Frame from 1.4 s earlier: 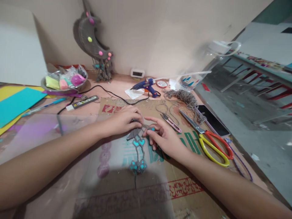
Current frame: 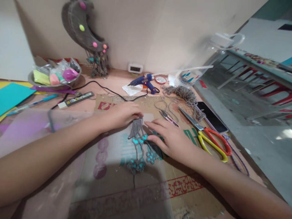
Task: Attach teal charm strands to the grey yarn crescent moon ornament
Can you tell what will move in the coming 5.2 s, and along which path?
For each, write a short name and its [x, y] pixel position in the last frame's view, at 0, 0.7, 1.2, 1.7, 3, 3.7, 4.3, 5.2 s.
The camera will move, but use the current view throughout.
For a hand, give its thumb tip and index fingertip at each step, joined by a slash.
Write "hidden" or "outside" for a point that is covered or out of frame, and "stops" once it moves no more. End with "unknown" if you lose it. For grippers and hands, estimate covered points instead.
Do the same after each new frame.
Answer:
blue hot glue gun: [144, 81] [144, 81] [144, 81] [144, 81] [168, 82] [166, 116] stops
left hand: [139, 116]/[142, 117] [141, 120]/[141, 122] [141, 121]/[141, 122] [142, 120]/[142, 121] [142, 118]/[141, 120] [138, 122]/[135, 125] stops
right hand: [148, 136]/[145, 125] [143, 142]/[141, 129] [147, 139]/[144, 139] [158, 119]/[154, 116] [161, 92]/[159, 92] [162, 122]/[163, 122] [160, 122]/[160, 120] [160, 120]/[159, 117]

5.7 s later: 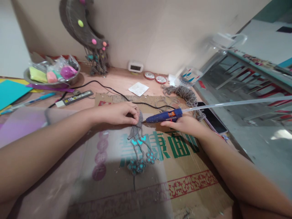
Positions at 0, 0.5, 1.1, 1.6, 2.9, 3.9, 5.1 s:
blue hot glue gun: [166, 117] [167, 120] [164, 80] [152, 82] stops
pink thread snips: [171, 119] [171, 119] [171, 119] [171, 119] [171, 119] [168, 117] [150, 124]
left hand: [139, 123]/[135, 125] [138, 122]/[135, 125] [139, 119]/[137, 121] [141, 117]/[140, 119] [140, 114]/[142, 117] [138, 115]/[142, 114] [137, 116]/[141, 114]
right hand: [160, 123]/[159, 121] [161, 128]/[167, 126] [160, 86]/[160, 87] [156, 92]/[160, 84] [146, 147]/[143, 139] [170, 121]/[168, 117] [156, 123]/[149, 121]

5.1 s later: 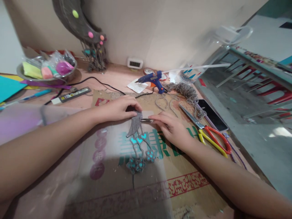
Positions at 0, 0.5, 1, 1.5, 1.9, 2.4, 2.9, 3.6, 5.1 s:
teal heart and flower charm strand: [147, 144] [147, 144] [147, 144] [147, 144] [147, 144] [147, 144] [147, 144] [147, 138] [146, 139]
left hand: [137, 114]/[141, 112] [137, 114]/[141, 112] [137, 114]/[141, 112] [137, 114]/[141, 112] [137, 114]/[141, 112] [137, 114]/[141, 112] [137, 114]/[141, 112] [144, 117]/[146, 112] [145, 112]/[144, 115]
right hand: [156, 121]/[149, 119] [156, 121]/[149, 117] [155, 119]/[149, 116] [159, 119]/[151, 115] [156, 122]/[150, 120] [156, 121]/[149, 117] [155, 120]/[149, 117] [155, 119]/[153, 114] [152, 123]/[148, 121]

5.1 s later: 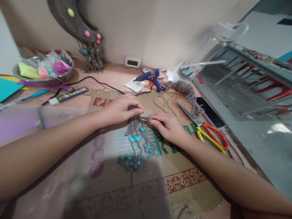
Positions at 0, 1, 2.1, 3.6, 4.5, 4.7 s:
grey yarn crescent moon ornament: [134, 120] [133, 112] [134, 113] hidden [130, 76] [131, 77]
teal heart and flower charm strand: [145, 137] [145, 137] [145, 137] hidden [132, 147] [130, 154]
pink thread snips: [147, 120] [154, 110] [155, 109] hidden hidden hidden
left hand: [143, 111]/[142, 113] [116, 67]/[107, 82] [127, 106]/[134, 99] unknown
right hand: [150, 121]/[146, 120] [157, 112]/[152, 109] [156, 111]/[153, 107] unknown

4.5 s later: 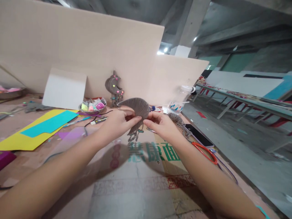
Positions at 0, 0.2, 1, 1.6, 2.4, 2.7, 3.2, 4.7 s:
teal heart and flower charm strand: [140, 131] [139, 135] [139, 137] [138, 136] [138, 137] [140, 141] [140, 142] [137, 134]
left hand: [141, 117]/[130, 125] [141, 118]/[130, 125] [138, 113]/[126, 121] [138, 113]/[126, 121] [140, 118]/[133, 125] [143, 124]/[137, 125] [143, 122]/[135, 126] [139, 112]/[128, 121]
right hand: [143, 122]/[142, 122] [144, 121]/[143, 122] [160, 107]/[157, 109] [148, 118]/[147, 118] [146, 116]/[148, 122] [145, 117]/[148, 122] [145, 118]/[147, 123] [141, 125]/[140, 125]

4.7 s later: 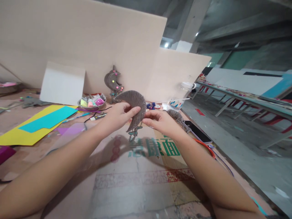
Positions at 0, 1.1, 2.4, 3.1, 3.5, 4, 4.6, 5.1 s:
grey yarn crescent moon ornament: [137, 103] [136, 102] [123, 101] [131, 102] stops
teal heart and flower charm strand: [138, 129] [138, 129] [124, 127] [131, 126] [138, 130] stops
pink thread snips: [156, 127] [156, 127] [156, 127] [161, 104] [147, 112] [146, 114] [145, 115] [150, 110]
left hand: [140, 107]/[129, 116] [140, 107]/[129, 115] [128, 102]/[122, 110] [133, 105]/[128, 112] [135, 103]/[129, 112] stops
right hand: [142, 120]/[141, 121] [148, 111]/[145, 110] [155, 127]/[156, 122] [162, 105]/[159, 106] [146, 118]/[145, 111] [145, 118]/[144, 113] [146, 117]/[144, 113] [151, 113]/[148, 108]

